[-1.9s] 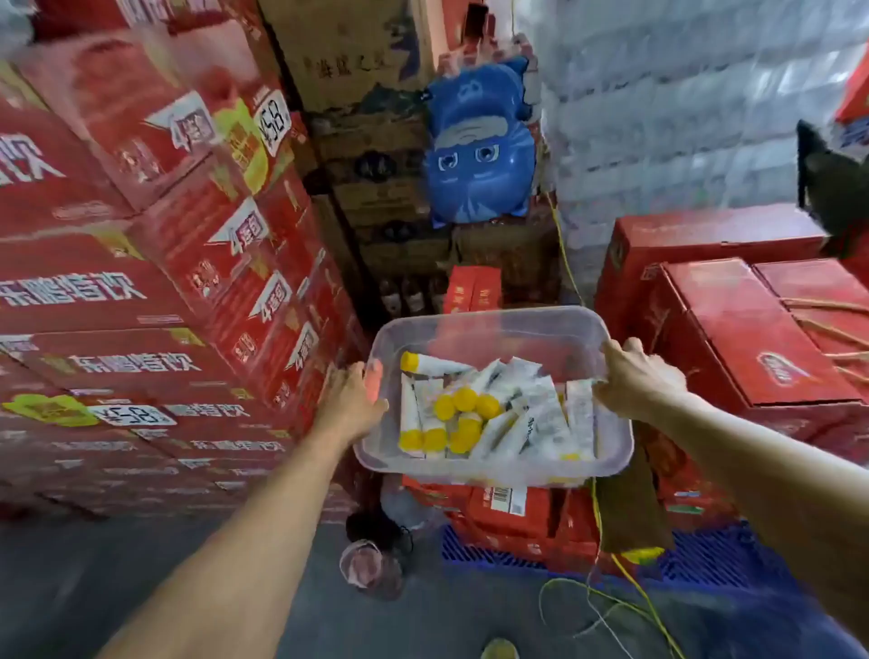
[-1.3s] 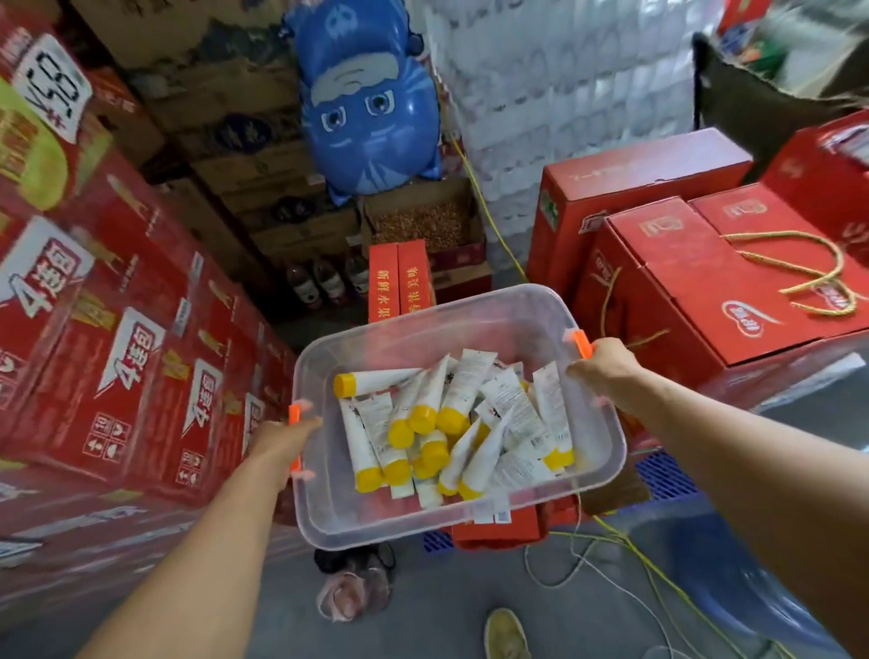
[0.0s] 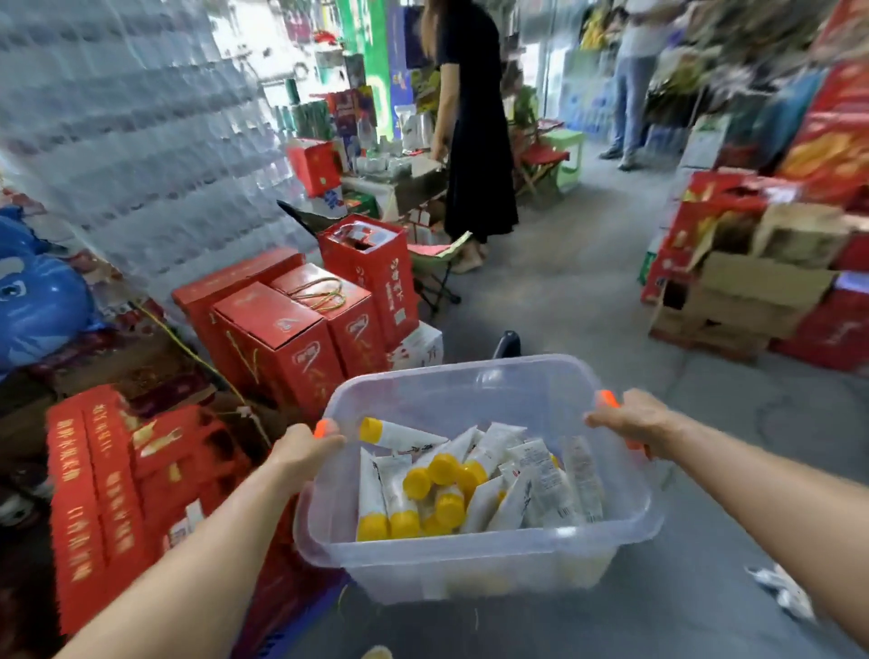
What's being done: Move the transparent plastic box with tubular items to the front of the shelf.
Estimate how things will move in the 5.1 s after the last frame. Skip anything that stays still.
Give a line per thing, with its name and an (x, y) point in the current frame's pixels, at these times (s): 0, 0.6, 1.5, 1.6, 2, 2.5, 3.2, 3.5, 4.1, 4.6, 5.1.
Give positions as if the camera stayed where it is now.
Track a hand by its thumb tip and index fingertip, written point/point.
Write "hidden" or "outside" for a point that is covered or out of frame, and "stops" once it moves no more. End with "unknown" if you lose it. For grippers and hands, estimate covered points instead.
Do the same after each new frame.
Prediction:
transparent plastic box with orange latches: (478, 472) (758, 434) outside outside outside outside outside outside outside outside outside
left hand: (337, 429)/(319, 455) (615, 350)/(607, 364) (844, 228)/(828, 236) outside/(846, 226) outside outside outside outside outside outside outside
right hand: (587, 421)/(611, 425) outside outside outside outside outside outside outside outside outside outside

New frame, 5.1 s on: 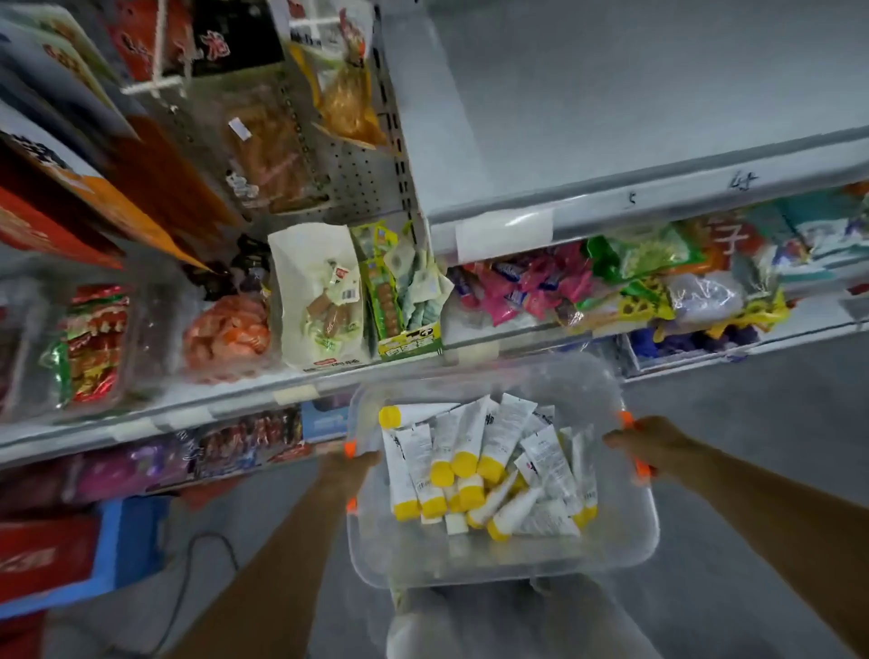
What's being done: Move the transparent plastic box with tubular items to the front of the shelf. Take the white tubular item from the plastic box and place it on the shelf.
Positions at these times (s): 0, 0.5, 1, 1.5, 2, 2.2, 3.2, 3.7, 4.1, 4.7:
white tube with yellow cap: hidden hidden hidden (480, 423) (348, 418) (100, 415) hidden hidden hidden hidden
white tube with yellow cap: hidden hidden hidden (462, 445) (338, 357) (277, 295) outside outside outside outside
left hand: (379, 461)/(366, 467) (398, 446)/(358, 430) (476, 455)/(462, 427) (481, 487)/(487, 464) (395, 394)/(383, 357) (340, 353)/(312, 288) unknown
right hand: (604, 443)/(624, 454) (592, 412)/(613, 384) (499, 442)/(503, 457) (483, 446)/(482, 453) (409, 422)/(408, 431) (319, 413)/(343, 356) unknown

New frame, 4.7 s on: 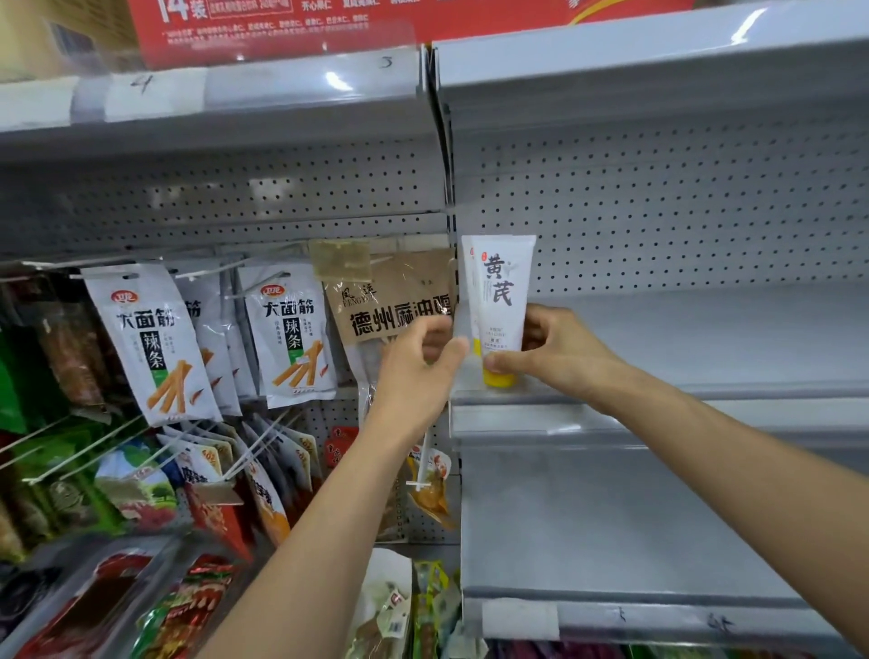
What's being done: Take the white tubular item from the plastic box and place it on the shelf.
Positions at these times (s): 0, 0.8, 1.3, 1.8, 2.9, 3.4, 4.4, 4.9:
white tube with yellow cap: hidden hidden hidden hidden hidden outside outside (548, 424)
white tube with yellow cap: hidden hidden hidden hidden outside outside (393, 658) (413, 439)
left hand: (463, 332)/(453, 314) (436, 404)/(428, 386) (450, 612)/(444, 590) outside outside outside outside (436, 470)/(419, 421)
right hand: (482, 366)/(488, 326) (504, 349)/(525, 318) (518, 602)/(515, 593) outside outside outside outside (545, 481)/(532, 443)

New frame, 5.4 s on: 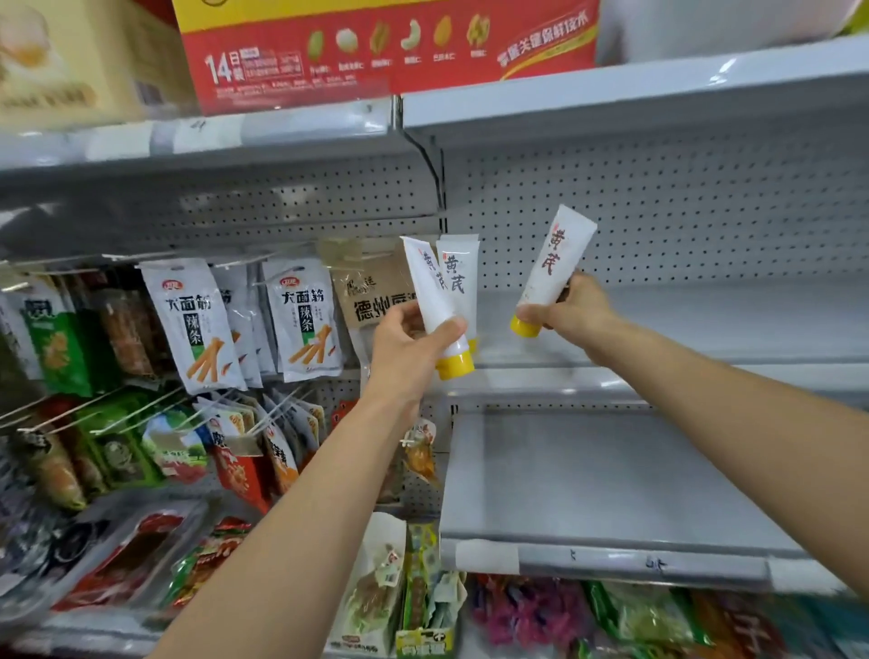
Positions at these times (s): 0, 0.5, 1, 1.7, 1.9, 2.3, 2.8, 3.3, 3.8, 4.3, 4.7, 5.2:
white tube with yellow cap: (553, 270) (516, 283) (508, 278) stops
white tube with yellow cap: (437, 306) (452, 305) (453, 306) (544, 278) (572, 277) stops
left hand: (466, 318)/(434, 302) (476, 319)/(442, 303) (477, 324)/(446, 305) (533, 305)/(514, 289) (538, 326)/(527, 309) (534, 327)/(527, 316) (535, 328)/(527, 320) (492, 445)/(489, 428) outside outside outside outside
right hand: (518, 314)/(535, 281) (502, 318)/(514, 294) (506, 316)/(525, 291) (531, 332)/(537, 317) (560, 326)/(568, 312) (561, 324)/(568, 313) (572, 320)/(584, 306) (547, 442)/(540, 421) outside outside outside outside

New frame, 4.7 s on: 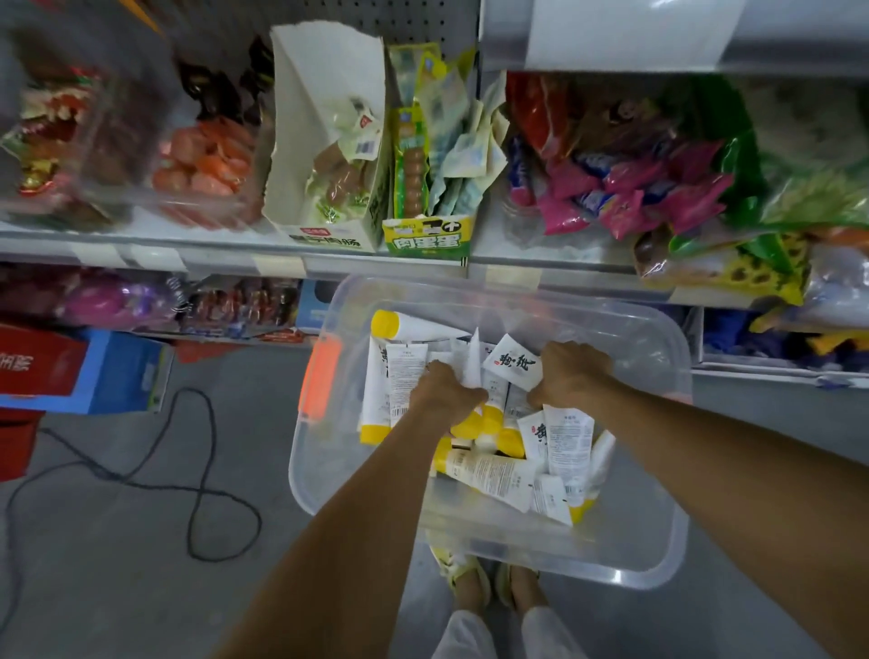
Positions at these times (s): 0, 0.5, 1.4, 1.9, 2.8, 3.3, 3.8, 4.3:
white tube with yellow cap: (524, 370) (533, 341) hidden hidden hidden hidden hidden hidden
white tube with yellow cap: (470, 379) (446, 364) hidden hidden hidden hidden hidden hidden
left hand: (486, 395)/(448, 375) (453, 409)/(466, 364) unknown
right hand: (528, 401)/(546, 369) (522, 388)/(543, 339) unknown

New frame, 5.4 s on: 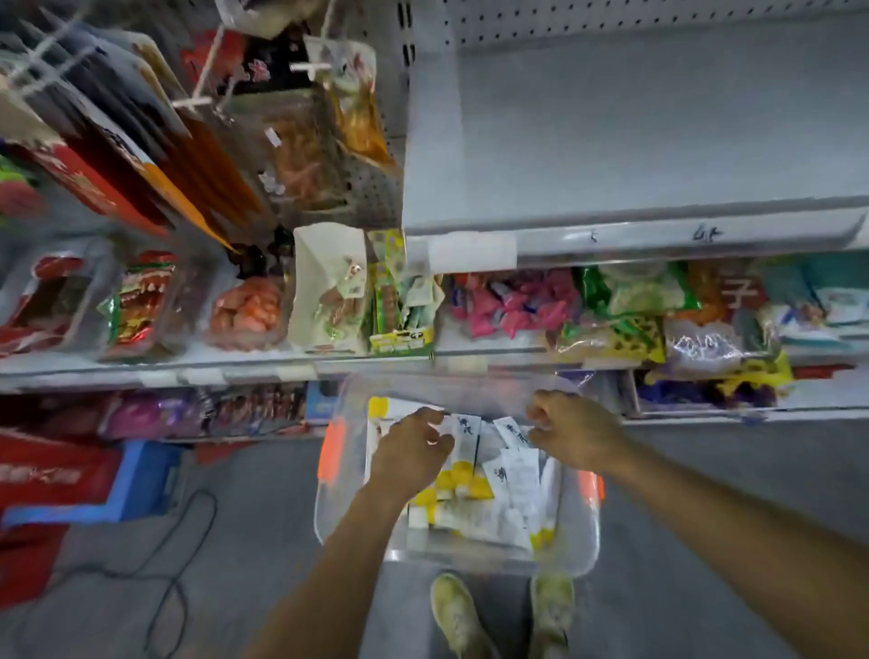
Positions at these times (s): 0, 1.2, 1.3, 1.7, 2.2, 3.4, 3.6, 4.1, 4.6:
white tube with yellow cap: hidden (537, 427) (547, 416) (574, 392) (824, 182) hidden hidden hidden hidden
white tube with yellow cap: hidden (485, 417) (495, 397) (488, 363) (516, 213) hidden hidden hidden hidden
left hand: (450, 436)/(445, 426) (524, 459)/(490, 435) (538, 445)/(496, 413) (552, 381)/(490, 346) (618, 261)/(604, 189) unknown
right hand: (530, 431)/(537, 429) (532, 398)/(547, 391) (538, 378)/(542, 377) (538, 325)/(545, 331) (653, 359)/(593, 231) outside outside unknown

